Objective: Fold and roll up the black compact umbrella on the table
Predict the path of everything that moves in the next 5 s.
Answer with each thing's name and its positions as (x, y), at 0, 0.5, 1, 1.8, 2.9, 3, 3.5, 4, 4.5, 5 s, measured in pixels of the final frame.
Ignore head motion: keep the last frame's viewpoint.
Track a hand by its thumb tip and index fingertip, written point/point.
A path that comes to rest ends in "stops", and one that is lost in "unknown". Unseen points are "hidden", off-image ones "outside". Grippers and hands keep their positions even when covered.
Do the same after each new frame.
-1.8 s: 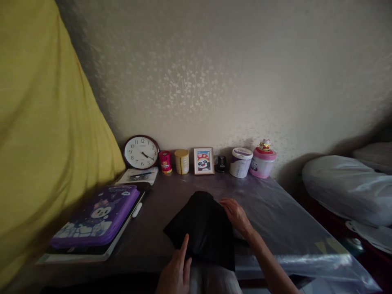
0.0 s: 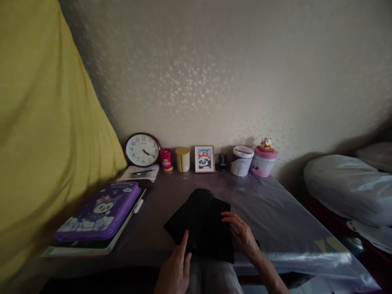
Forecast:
left hand: (187, 253)/(186, 233) (188, 252)/(188, 233) (188, 254)/(188, 236) (188, 255)/(195, 232) (186, 251)/(188, 231) (185, 251)/(188, 232) (185, 250)/(187, 233) (187, 249)/(188, 233) (188, 250)/(188, 235) (186, 251)/(196, 234)
right hand: (230, 224)/(221, 222) (201, 204)/(194, 203) (191, 206)/(185, 206) (189, 206)/(184, 207) (202, 200)/(198, 198) (199, 206)/(195, 204) (202, 205)/(197, 201) (232, 213)/(226, 210) (232, 217)/(228, 211) (230, 218)/(229, 215)

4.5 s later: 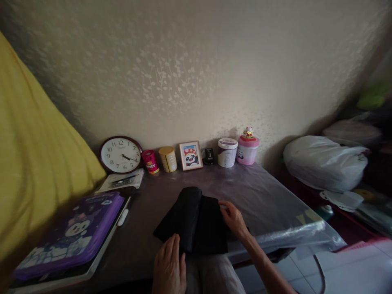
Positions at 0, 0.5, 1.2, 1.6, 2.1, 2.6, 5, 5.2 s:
left hand: (181, 252)/(179, 236) (179, 253)/(187, 234) (179, 255)/(185, 234) (179, 255)/(183, 234) (173, 261)/(190, 235) (177, 254)/(183, 231) (180, 252)/(174, 234) (178, 254)/(174, 235)
right hand: (222, 209)/(218, 204) (220, 211)/(219, 207) (208, 200)/(207, 205) (196, 197)/(195, 195) (189, 197)/(190, 192) (195, 205)/(190, 206) unknown

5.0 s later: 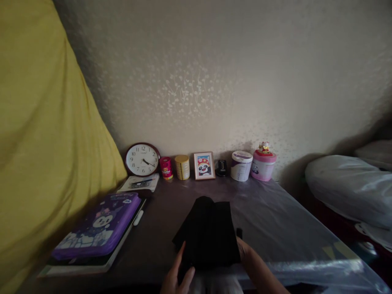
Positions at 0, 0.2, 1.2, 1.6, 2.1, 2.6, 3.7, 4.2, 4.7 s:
left hand: (189, 264)/(184, 243) (187, 266)/(184, 245) (191, 272)/(184, 245) (192, 274)/(192, 247) (191, 271)/(188, 246) stops

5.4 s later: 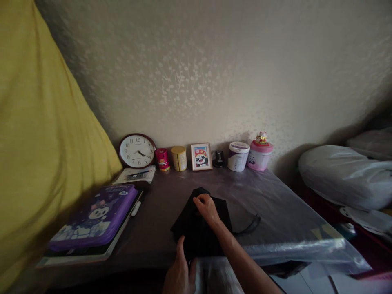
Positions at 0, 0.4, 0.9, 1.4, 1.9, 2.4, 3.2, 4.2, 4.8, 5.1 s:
left hand: (190, 256)/(182, 238) (189, 260)/(195, 236) (190, 256)/(194, 237) (189, 256)/(191, 235) (188, 256)/(189, 233) (189, 256)/(188, 233) (188, 256)/(185, 234) stops
right hand: (196, 198)/(195, 203) (195, 198)/(194, 203) (203, 208)/(199, 207) (203, 199)/(199, 195) (198, 194)/(194, 192) (211, 194)/(206, 191) (228, 213)/(226, 210) (222, 215)/(220, 217) (202, 203)/(202, 199) (195, 204)/(196, 197)

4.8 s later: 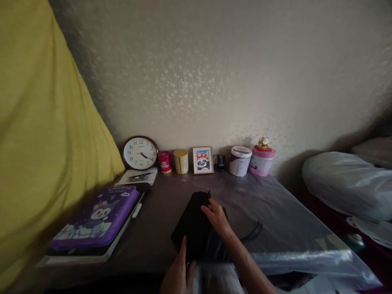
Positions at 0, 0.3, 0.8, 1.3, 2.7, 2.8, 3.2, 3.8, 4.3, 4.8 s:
left hand: (188, 261)/(184, 239) (189, 264)/(184, 240) (188, 263)/(185, 245) (188, 264)/(196, 242) (188, 262)/(188, 239) (188, 262)/(188, 240) (188, 263)/(184, 240) (189, 262)/(184, 239) (187, 260)/(183, 238) (185, 257)/(181, 237)
right hand: (203, 207)/(203, 203) (196, 208)/(197, 201) (194, 208)/(195, 200) (193, 208)/(194, 199) (194, 212)/(190, 209) (187, 220)/(184, 220) (214, 204)/(211, 199) (226, 212)/(224, 207) (219, 210)/(219, 215) (200, 201)/(200, 197)

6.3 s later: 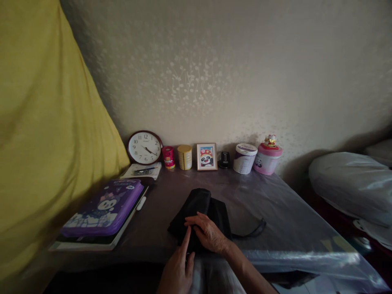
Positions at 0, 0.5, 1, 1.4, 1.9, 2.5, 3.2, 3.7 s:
left hand: (190, 251)/(188, 230) (189, 253)/(188, 232) (189, 253)/(188, 233) (189, 252)/(188, 232) (189, 252)/(187, 233) (190, 252)/(188, 232) (186, 248)/(183, 231) (188, 253)/(178, 228)
right hand: (196, 228)/(184, 223) (197, 207)/(191, 205) (202, 200)/(197, 197) (230, 201)/(226, 198) (229, 210)/(226, 208) (222, 206)/(220, 209) (204, 195)/(204, 196) (194, 197)/(195, 192)

